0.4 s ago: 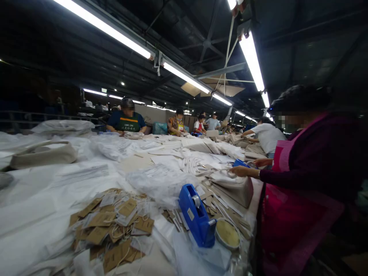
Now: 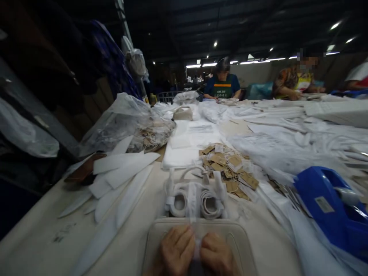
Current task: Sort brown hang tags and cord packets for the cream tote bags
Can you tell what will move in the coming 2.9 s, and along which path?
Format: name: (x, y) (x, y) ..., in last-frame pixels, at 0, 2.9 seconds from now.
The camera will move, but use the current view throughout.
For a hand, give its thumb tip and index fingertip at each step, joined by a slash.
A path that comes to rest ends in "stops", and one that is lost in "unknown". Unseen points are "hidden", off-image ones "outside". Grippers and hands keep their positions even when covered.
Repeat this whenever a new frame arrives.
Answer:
left hand: (188, 249)/(197, 239) (197, 267)/(205, 256)

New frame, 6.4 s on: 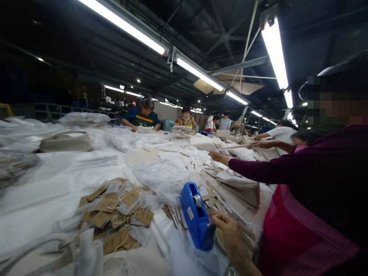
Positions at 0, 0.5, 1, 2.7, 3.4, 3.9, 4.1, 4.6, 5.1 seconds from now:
right hand: (212, 216)/(213, 221) (216, 237)/(220, 246) outside (188, 222)/(191, 218) (211, 217)/(210, 218) (218, 239)/(220, 249) (211, 259)/(208, 255) outside outside

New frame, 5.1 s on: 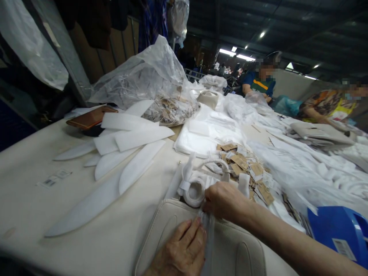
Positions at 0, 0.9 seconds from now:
left hand: (204, 249)/(207, 236) (193, 252)/(200, 242)
right hand: (206, 204)/(210, 203) (219, 242)/(205, 221)

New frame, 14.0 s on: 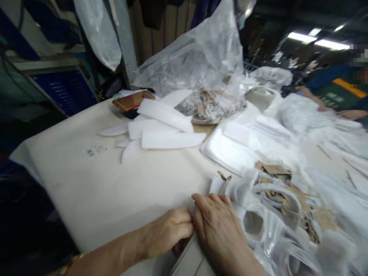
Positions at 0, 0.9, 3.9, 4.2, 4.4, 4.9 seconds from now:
cream tote bag with wrapped handles: (241, 245) outside (249, 226) (247, 232) (246, 234) (247, 243)
left hand: (198, 227)/(197, 238) (240, 261)/(224, 234) (254, 200)/(250, 202) (258, 205)/(255, 207) (257, 206)/(256, 208) (260, 207)/(261, 209)
right hand: (200, 209)/(192, 206) outside outside outside outside outside

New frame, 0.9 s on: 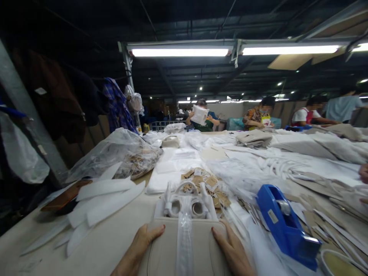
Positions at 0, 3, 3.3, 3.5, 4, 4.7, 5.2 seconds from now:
cream tote bag with wrapped handles: (185, 238) (188, 216) (184, 219) (183, 221) (184, 224) (178, 222) (176, 231)
left hand: (164, 226)/(166, 228) (181, 199)/(183, 202) (182, 199)/(184, 202) (181, 200)/(184, 202) (181, 199)/(185, 201) (189, 190)/(193, 187) (197, 200)/(201, 192)
right hand: (218, 229)/(217, 222) (260, 197)/(258, 200) (234, 188)/(233, 191) (229, 191)/(225, 190) (219, 178)/(220, 181) (208, 169)/(210, 173) (190, 173)/(193, 177)

